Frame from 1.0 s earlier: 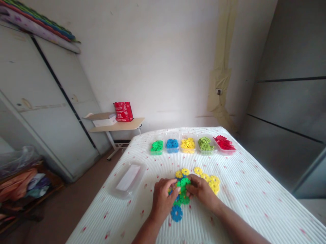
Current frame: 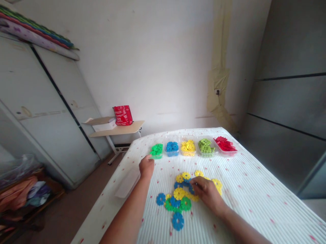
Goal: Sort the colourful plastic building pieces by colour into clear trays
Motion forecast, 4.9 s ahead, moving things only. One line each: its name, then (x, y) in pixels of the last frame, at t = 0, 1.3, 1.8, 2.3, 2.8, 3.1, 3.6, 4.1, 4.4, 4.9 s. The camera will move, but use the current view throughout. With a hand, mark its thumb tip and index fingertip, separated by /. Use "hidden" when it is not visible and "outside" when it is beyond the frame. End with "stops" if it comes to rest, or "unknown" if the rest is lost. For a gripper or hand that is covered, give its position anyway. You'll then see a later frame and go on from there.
blue flower-shaped disc: (186, 182) (186, 178) (190, 176) (189, 176) (173, 146) hidden hidden hidden hidden hidden
blue flower-shaped disc: (160, 199) (160, 199) (160, 199) (160, 199) (160, 199) (160, 199) (161, 199) (167, 183) (177, 182) (179, 186)
left hand: (153, 159)/(154, 155) (153, 186)/(157, 183) (153, 186)/(158, 183) (153, 186)/(158, 183) (152, 186)/(157, 183) (153, 187)/(158, 183) (157, 205)/(162, 195) (166, 184)/(167, 181) (176, 183)/(180, 178) (174, 188)/(178, 184)
right hand: (194, 184)/(190, 186) (190, 182)/(188, 181) (194, 173)/(189, 171) (191, 173)/(190, 171) (176, 146)/(176, 142) (192, 162)/(191, 162) (221, 170)/(218, 169) (218, 172)/(215, 170) stops

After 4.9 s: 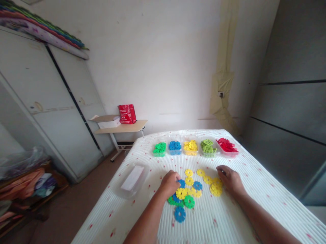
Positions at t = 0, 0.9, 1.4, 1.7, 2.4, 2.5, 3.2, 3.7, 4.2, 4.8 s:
blue flower-shaped disc: (181, 183) (179, 186) (172, 144) hidden hidden hidden hidden hidden hidden hidden
blue flower-shaped disc: (182, 185) (179, 188) (173, 145) hidden hidden hidden hidden hidden hidden hidden
yellow flower-shaped disc: (201, 173) (201, 173) (201, 173) (201, 173) (201, 173) (201, 173) (200, 173) (193, 148) hidden hidden
yellow flower-shaped disc: (207, 180) (207, 180) (207, 180) (207, 180) (207, 179) (207, 178) (202, 172) (194, 149) hidden hidden
left hand: (176, 184)/(180, 181) (178, 187)/(177, 184) (173, 141)/(168, 141) (168, 167)/(167, 166) (163, 180)/(162, 179) (163, 180)/(162, 179) (163, 181)/(163, 180) (163, 181)/(163, 179) (163, 181)/(163, 180) (167, 190)/(169, 185)
right hand: (219, 171)/(217, 171) (219, 172)/(216, 171) (220, 172)/(216, 171) (220, 172)/(215, 172) (209, 180)/(209, 178) (209, 181)/(209, 178) (204, 174)/(200, 169) (193, 153)/(194, 153) (217, 167)/(215, 168) (221, 171)/(219, 172)

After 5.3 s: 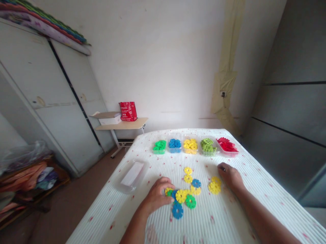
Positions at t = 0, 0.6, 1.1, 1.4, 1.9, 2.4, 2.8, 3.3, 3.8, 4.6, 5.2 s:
blue flower-shaped disc: (176, 195) (174, 194) (171, 180) (170, 150) hidden hidden hidden hidden hidden hidden hidden
yellow flower-shaped disc: (215, 182) (215, 182) (215, 182) (215, 182) (215, 182) (216, 182) (222, 177) (205, 172) (193, 147) hidden hidden
left hand: (171, 202)/(175, 190) (172, 202)/(175, 191) (170, 184)/(169, 185) (172, 151)/(170, 154) (171, 163)/(171, 162) (161, 177)/(162, 176) stops
right hand: (220, 170)/(218, 170) (221, 170)/(218, 170) (220, 170)/(218, 170) (221, 170)/(218, 170) (220, 170)/(217, 171) (218, 188)/(215, 180) (222, 178)/(226, 177) (205, 172)/(203, 170) (198, 149)/(196, 145) (218, 171)/(215, 170) (218, 171)/(215, 170)

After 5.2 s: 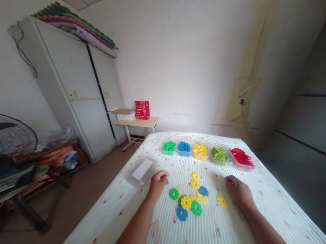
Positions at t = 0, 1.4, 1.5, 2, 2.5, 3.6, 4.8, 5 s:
blue flower-shaped disc: (182, 213) (179, 186) (180, 184) (182, 183) (179, 179) hidden hidden hidden
yellow flower-shaped disc: (186, 203) (185, 184) (185, 183) stops
yellow flower-shaped disc: (196, 176) (196, 176) (196, 176) (196, 176) (196, 176) (195, 176) (201, 167) (203, 152)
yellow flower-shaped disc: (195, 184) (195, 184) (195, 184) (195, 184) (195, 184) (195, 184) (201, 169) (203, 154)
left hand: (167, 178)/(169, 177) (180, 191)/(183, 182) (180, 189)/(183, 182) (182, 188)/(183, 181) (180, 183)/(178, 179) (170, 181)/(176, 181) stops
right hand: (229, 183)/(225, 182) (228, 182)/(225, 181) (228, 182)/(225, 181) (228, 182)/(225, 181) (228, 183)/(225, 182) (200, 175)/(198, 173) (204, 167)/(203, 167) (208, 151)/(208, 149)

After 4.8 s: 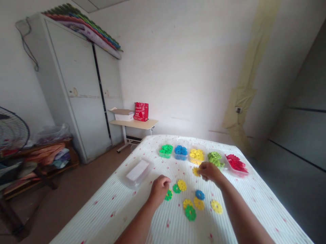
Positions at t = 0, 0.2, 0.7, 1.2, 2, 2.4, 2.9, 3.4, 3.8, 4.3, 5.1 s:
blue flower-shaped disc: (200, 195) (200, 195) (200, 195) (201, 195) (180, 149) hidden hidden hidden hidden hidden hidden
green flower-shaped disc: (177, 188) (177, 188) (177, 188) (177, 188) (177, 188) (177, 188) (177, 188) (177, 188) (177, 188) (176, 187) (168, 194)
yellow flower-shaped disc: (182, 185) (182, 185) (182, 185) (182, 185) (182, 185) (182, 185) (182, 185) (192, 187) hidden hidden hidden
yellow flower-shaped disc: (197, 171) (199, 156) hidden hidden hidden hidden hidden hidden hidden hidden hidden
yellow flower-shaped disc: (197, 173) (199, 158) hidden hidden hidden hidden hidden hidden hidden hidden hidden
left hand: (166, 184)/(171, 184) (166, 184)/(171, 183) (174, 185)/(179, 184) (203, 198)/(200, 195) (185, 150)/(183, 149) (163, 180)/(168, 178) (164, 180)/(168, 179) (164, 180)/(168, 179) (165, 181)/(169, 179) (174, 186)/(174, 185) (165, 198)/(169, 193)
right hand: (200, 172)/(199, 171) (204, 155)/(205, 154) (221, 177)/(218, 176) (219, 178)/(216, 177) (219, 178)/(215, 178) (209, 178)/(206, 178) (183, 189)/(181, 185) (192, 188)/(190, 184) (209, 164)/(208, 164) (225, 185)/(222, 185) (225, 186)/(222, 185)

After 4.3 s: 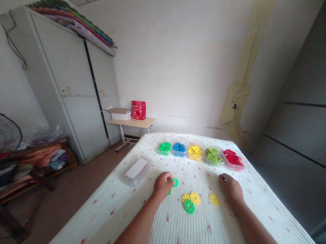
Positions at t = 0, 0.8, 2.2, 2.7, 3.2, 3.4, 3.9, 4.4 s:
green flower-shaped disc: (169, 192) (167, 193) (164, 145) hidden hidden hidden hidden hidden
green flower-shaped disc: (175, 183) (167, 190) (165, 144) hidden hidden hidden hidden hidden
yellow flower-shaped disc: (195, 198) (195, 198) (195, 198) (195, 198) (196, 198) (196, 197) (187, 197) (190, 190)
yellow flower-shaped disc: (186, 198) (186, 198) (186, 198) (186, 198) (186, 198) (186, 198) (181, 198) (188, 190)
left hand: (172, 182)/(172, 181) (164, 194)/(168, 189) (165, 146)/(163, 145) (162, 173)/(164, 171) stops
right hand: (221, 179)/(219, 179) (222, 180)/(219, 179) (222, 180)/(219, 180) (221, 181)/(217, 180) (200, 202)/(191, 196) (200, 201)/(193, 198) (190, 200)/(183, 197) (193, 194)/(192, 189)

